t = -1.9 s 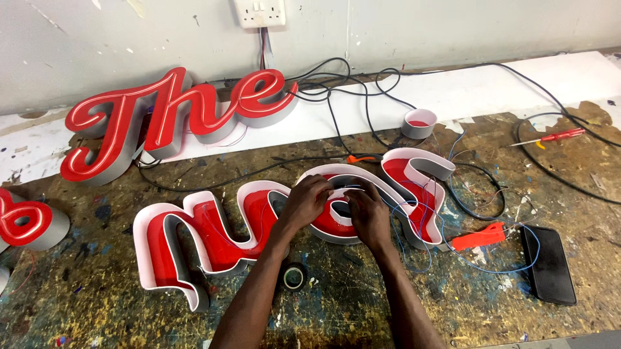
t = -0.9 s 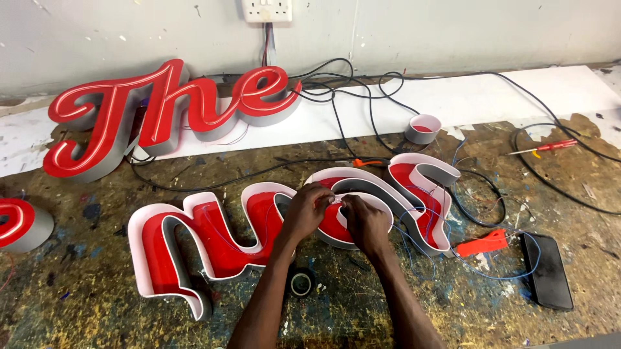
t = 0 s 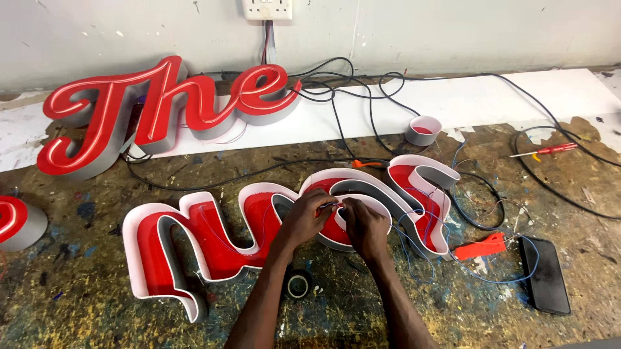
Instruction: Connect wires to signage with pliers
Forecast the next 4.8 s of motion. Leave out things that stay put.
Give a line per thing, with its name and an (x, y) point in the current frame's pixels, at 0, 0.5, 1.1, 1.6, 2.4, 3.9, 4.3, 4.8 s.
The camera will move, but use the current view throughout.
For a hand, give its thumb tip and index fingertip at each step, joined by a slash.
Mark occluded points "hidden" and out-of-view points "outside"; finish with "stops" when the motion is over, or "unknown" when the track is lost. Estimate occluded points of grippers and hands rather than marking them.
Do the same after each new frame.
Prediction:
right hand: (347, 205)/(343, 203) (347, 207)/(342, 203) (348, 203)/(345, 201) (344, 205)/(340, 203) (338, 213)/(336, 214) (336, 216)/(336, 210) (341, 212)/(337, 209) (349, 203)/(347, 199)

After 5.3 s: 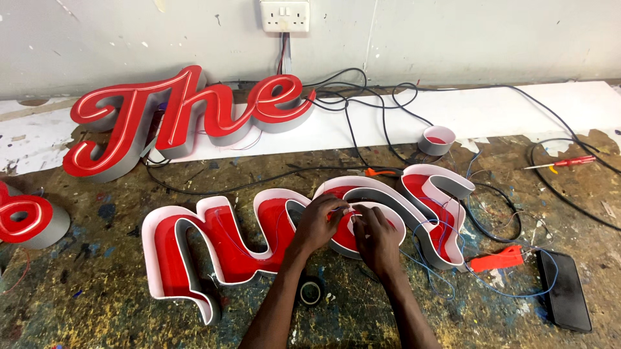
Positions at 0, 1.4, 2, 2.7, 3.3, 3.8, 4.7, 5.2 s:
right hand: (353, 217)/(354, 209) (353, 214)/(350, 208) (360, 208)/(356, 207) (355, 217)/(353, 214) (357, 218)/(354, 207) (363, 204)/(361, 207) (351, 214)/(351, 216) (351, 215)/(347, 218)

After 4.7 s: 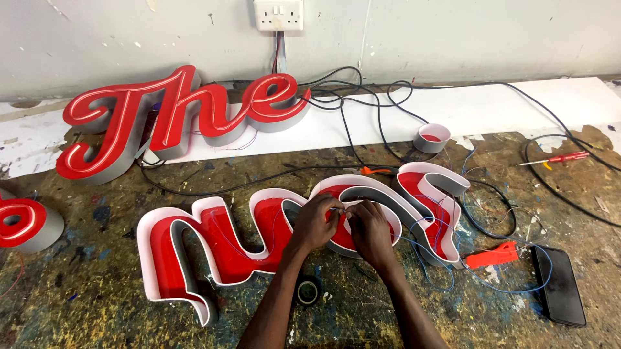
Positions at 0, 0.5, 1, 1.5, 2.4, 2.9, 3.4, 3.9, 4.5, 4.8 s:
right hand: (348, 212)/(348, 214) (348, 213)/(344, 216) (353, 212)/(353, 202) (349, 214)/(347, 210) (353, 211)/(352, 211) (356, 211)/(360, 207) (349, 213)/(348, 213) (348, 215)/(346, 215) (351, 217)/(347, 211) (352, 215)/(352, 211)

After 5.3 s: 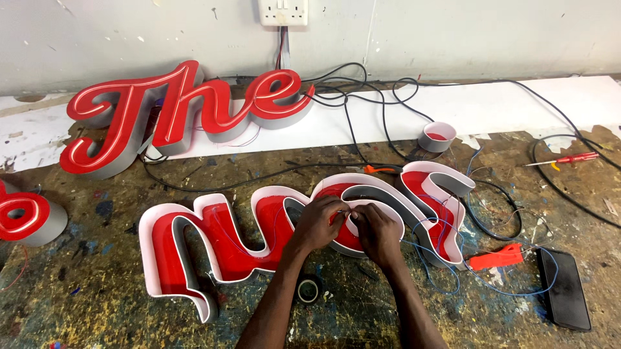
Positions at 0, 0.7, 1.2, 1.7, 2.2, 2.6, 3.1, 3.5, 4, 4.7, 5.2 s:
right hand: (353, 213)/(349, 214) (362, 209)/(354, 207) (353, 213)/(354, 216) (353, 213)/(352, 213) (354, 215)/(352, 206) (350, 212)/(348, 213) (360, 205)/(355, 198) (352, 209)/(350, 210) (352, 211)/(347, 210) (363, 214)/(356, 204) (353, 214)/(351, 213)

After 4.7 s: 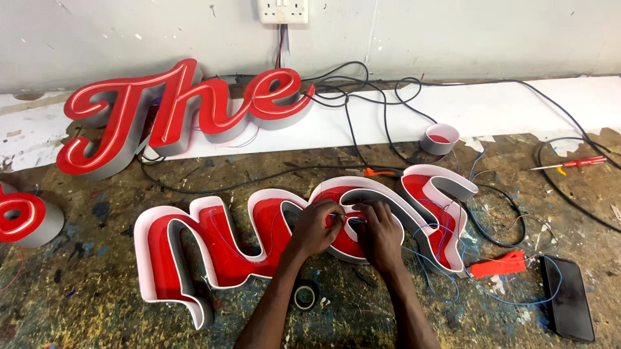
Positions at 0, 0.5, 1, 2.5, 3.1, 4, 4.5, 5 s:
right hand: (362, 219)/(354, 208) (351, 219)/(349, 217) (357, 215)/(355, 217) (352, 223)/(345, 226) (353, 218)/(353, 211) (367, 213)/(371, 211) (351, 218)/(351, 219) (351, 219)/(353, 216)

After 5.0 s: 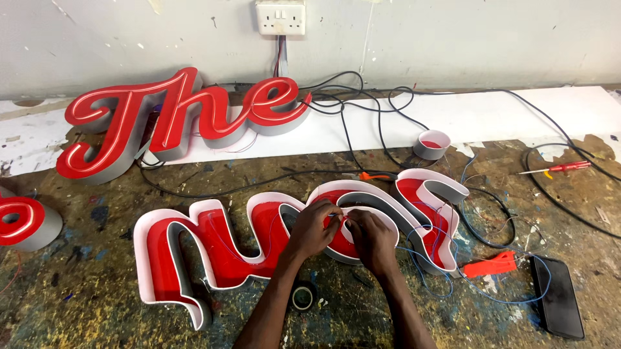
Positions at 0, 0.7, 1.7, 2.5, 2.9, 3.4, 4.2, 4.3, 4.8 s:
right hand: (348, 221)/(349, 218) (348, 228)/(341, 227) (353, 220)/(350, 221) (349, 220)/(347, 219) (354, 227)/(346, 226) (350, 224)/(351, 223) (367, 218)/(366, 214) (359, 221)/(361, 218) (352, 224)/(349, 223)

